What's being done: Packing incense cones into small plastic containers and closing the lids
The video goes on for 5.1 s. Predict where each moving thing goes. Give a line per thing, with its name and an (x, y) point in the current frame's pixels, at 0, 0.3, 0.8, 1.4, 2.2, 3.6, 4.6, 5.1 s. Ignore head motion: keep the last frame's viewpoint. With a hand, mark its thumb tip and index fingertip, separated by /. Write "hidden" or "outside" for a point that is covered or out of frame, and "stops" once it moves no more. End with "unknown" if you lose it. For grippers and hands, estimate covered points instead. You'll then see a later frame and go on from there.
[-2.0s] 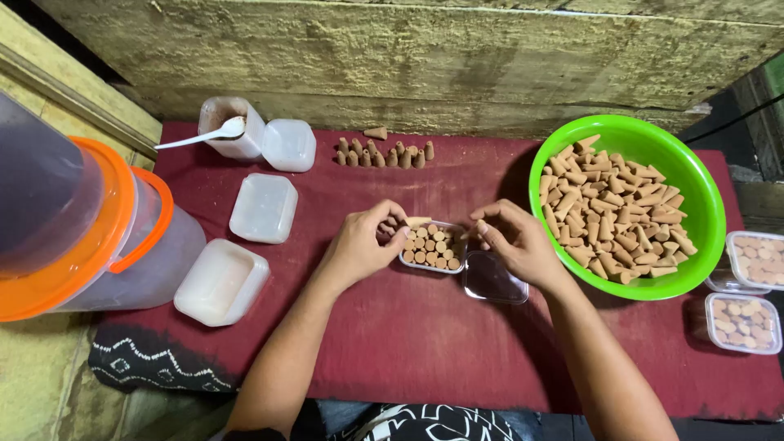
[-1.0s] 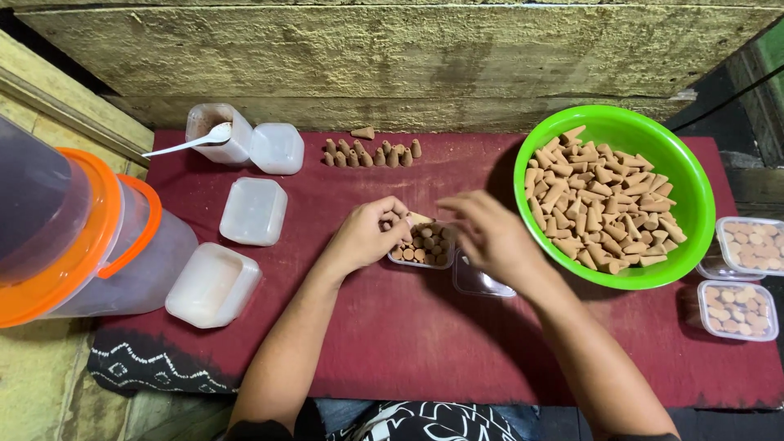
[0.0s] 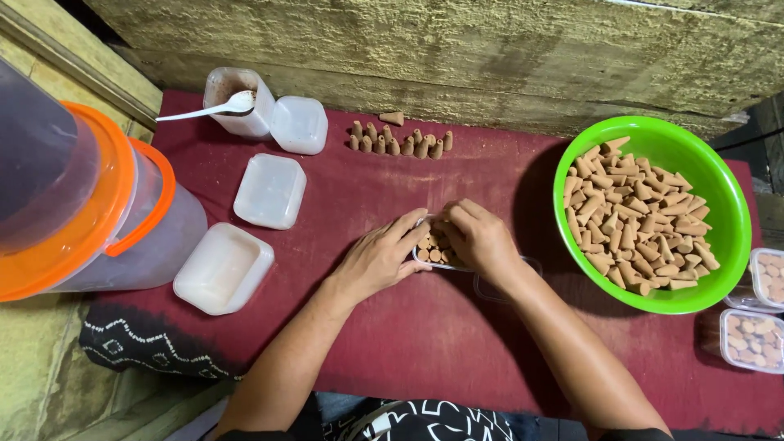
small clear plastic container of incense cones: (441, 245) (440, 244) (447, 242) (458, 246) (445, 232) (442, 275) stops
left hand: (426, 268)/(433, 224) (422, 266)/(432, 223) (424, 262)/(434, 225) (437, 276)/(441, 218) (430, 224)/(433, 217) (397, 258)/(411, 251) (427, 296)/(436, 293) (423, 295)/(426, 292)
right hand: (438, 224)/(442, 221) (444, 221)/(445, 226) (461, 257)/(453, 227) (466, 279)/(478, 212) (473, 227)/(455, 220) (492, 250)/(470, 242) (445, 302)/(439, 291) (445, 295)/(439, 292)

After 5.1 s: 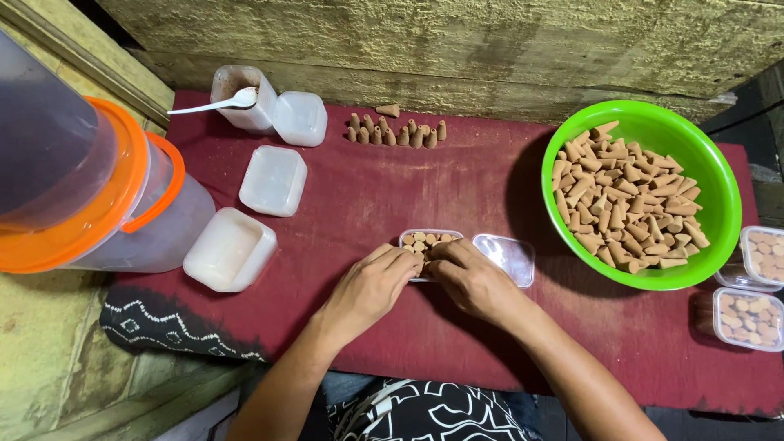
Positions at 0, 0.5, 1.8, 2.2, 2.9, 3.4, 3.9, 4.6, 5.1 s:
small clear plastic container of incense cones: (431, 252) (431, 252) (430, 254) (432, 255) (428, 256) (431, 235) (457, 225) (444, 223) (435, 238)
left hand: (413, 271)/(417, 268) (420, 266)/(419, 256) (407, 276)/(408, 262) (405, 253)/(399, 233) (414, 253)/(419, 227) (417, 233)/(422, 208) (446, 215)/(450, 193) (426, 208)/(434, 191) (405, 209)/(437, 181)
right hand: (435, 273)/(430, 270) (440, 264)/(435, 250) (449, 251)/(447, 220) (436, 252)/(440, 232) (447, 241)/(445, 222) (454, 242)/(453, 203) (458, 218)/(461, 194) (451, 213)/(450, 189) (452, 262)/(443, 235)

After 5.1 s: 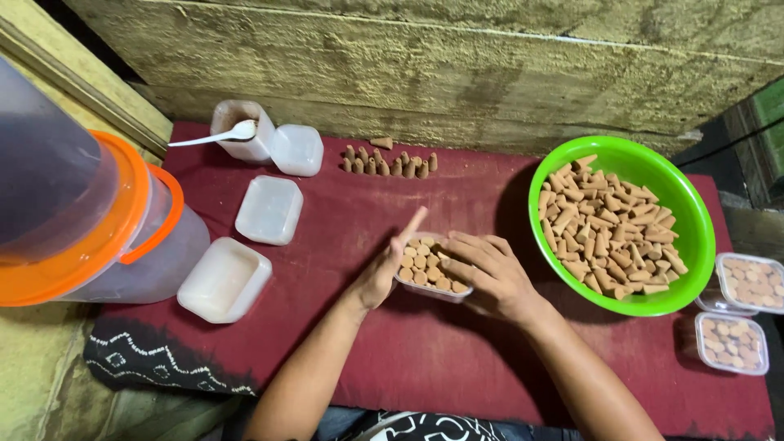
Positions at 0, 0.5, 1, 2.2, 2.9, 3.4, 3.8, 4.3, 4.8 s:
small clear plastic container of incense cones: (432, 267) (441, 242) (438, 243) (427, 259) (447, 273) (428, 254) (425, 257) (438, 257) (437, 258)
tan incense cone: hidden hidden hidden hidden (465, 249) (477, 235) (486, 240) hidden hidden
left hand: (404, 240)/(433, 211) (424, 241)/(423, 223) (421, 238)/(422, 231) (405, 262)/(407, 246) (420, 303)/(430, 273) (409, 271)/(423, 270) (389, 271)/(413, 258) (434, 259)/(446, 229) (422, 236)/(442, 232)
right hand: (448, 290)/(440, 263) (450, 242)/(449, 220) (447, 245)/(443, 223) (476, 260)/(445, 252) (481, 248)/(462, 232) (476, 237)/(475, 219) (496, 238)/(498, 219) (646, 215)/(651, 198) (578, 183)/(575, 171)

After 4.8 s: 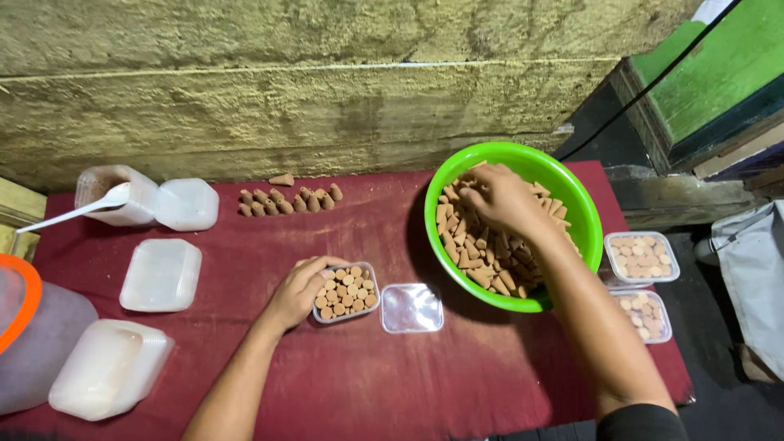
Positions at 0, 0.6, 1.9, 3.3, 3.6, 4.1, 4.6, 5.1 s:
small clear plastic container of incense cones: (345, 292) (344, 290) (342, 289) (347, 291) (335, 295) (334, 287) (335, 284) (327, 311)
left hand: (325, 272)/(347, 264) (348, 301)/(357, 272) (339, 299)/(346, 272) (342, 280)/(343, 262) (334, 333)/(332, 268) (319, 309)/(325, 267) (318, 283)/(319, 267) (305, 337)/(303, 288)
right hand: (466, 193)/(463, 181) (453, 210)/(450, 194) (369, 278)/(371, 270) (347, 285)/(348, 258) (349, 327)/(334, 285) (358, 307)/(335, 277) (353, 279)/(342, 256) (343, 337)/(336, 288)

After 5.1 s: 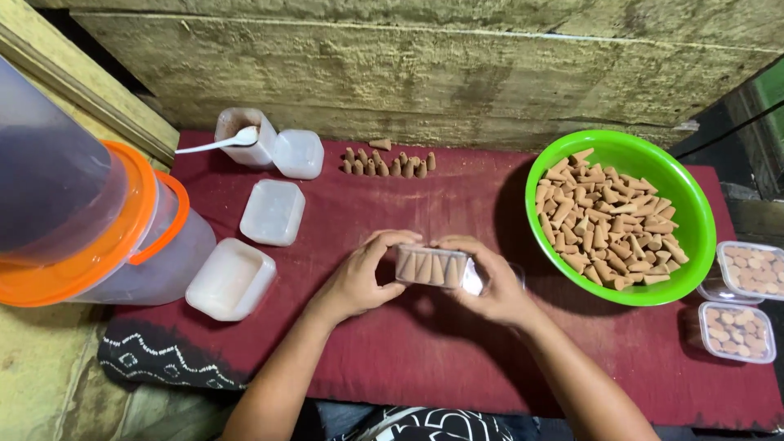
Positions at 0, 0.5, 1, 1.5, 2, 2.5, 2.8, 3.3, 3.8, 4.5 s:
small clear plastic container of incense cones: (431, 266) (420, 245) (422, 250) (427, 254) (425, 254) (421, 255) (420, 255) (423, 253) (436, 259) (423, 259)
left hand: (405, 287)/(413, 240) (405, 259)/(420, 259) (409, 271)/(426, 263) (396, 279)/(416, 265) (414, 282)/(428, 272) (417, 284)/(428, 272) (419, 285)/(422, 260) (408, 284)/(413, 229) (401, 257)/(409, 245) (408, 251)/(410, 242)
right hand: (442, 292)/(442, 246) (446, 265)/(440, 240) (436, 270)/(444, 260) (457, 260)/(453, 246) (439, 278)/(439, 265) (443, 274)/(438, 263) (456, 277)/(442, 247) (438, 284)/(430, 231) (441, 283)/(449, 225) (443, 245)/(430, 237)

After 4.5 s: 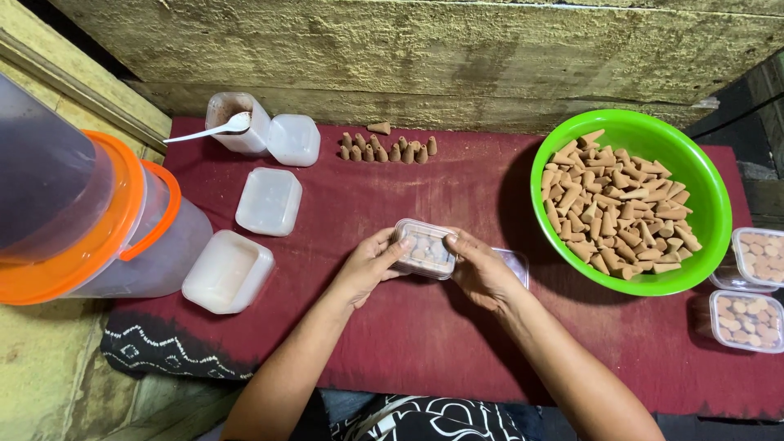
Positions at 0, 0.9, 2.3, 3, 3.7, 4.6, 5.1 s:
small clear plastic container of incense cones: (425, 249) (417, 277) stops
tan incense cone: hidden (402, 220) (437, 268) (428, 274) hidden hidden hidden
left hand: (409, 241)/(411, 231) (377, 283)/(410, 269) (398, 287)/(395, 281) (386, 288)/(386, 284) (389, 294)/(395, 284) (390, 307)/(404, 290) (392, 305)/(404, 282)
right hand: (445, 234)/(432, 226) (452, 312)/(416, 296) (446, 276)/(441, 268) (435, 278)/(432, 269) (426, 283)/(420, 279) (406, 299)/(411, 288) (405, 290)/(405, 291)

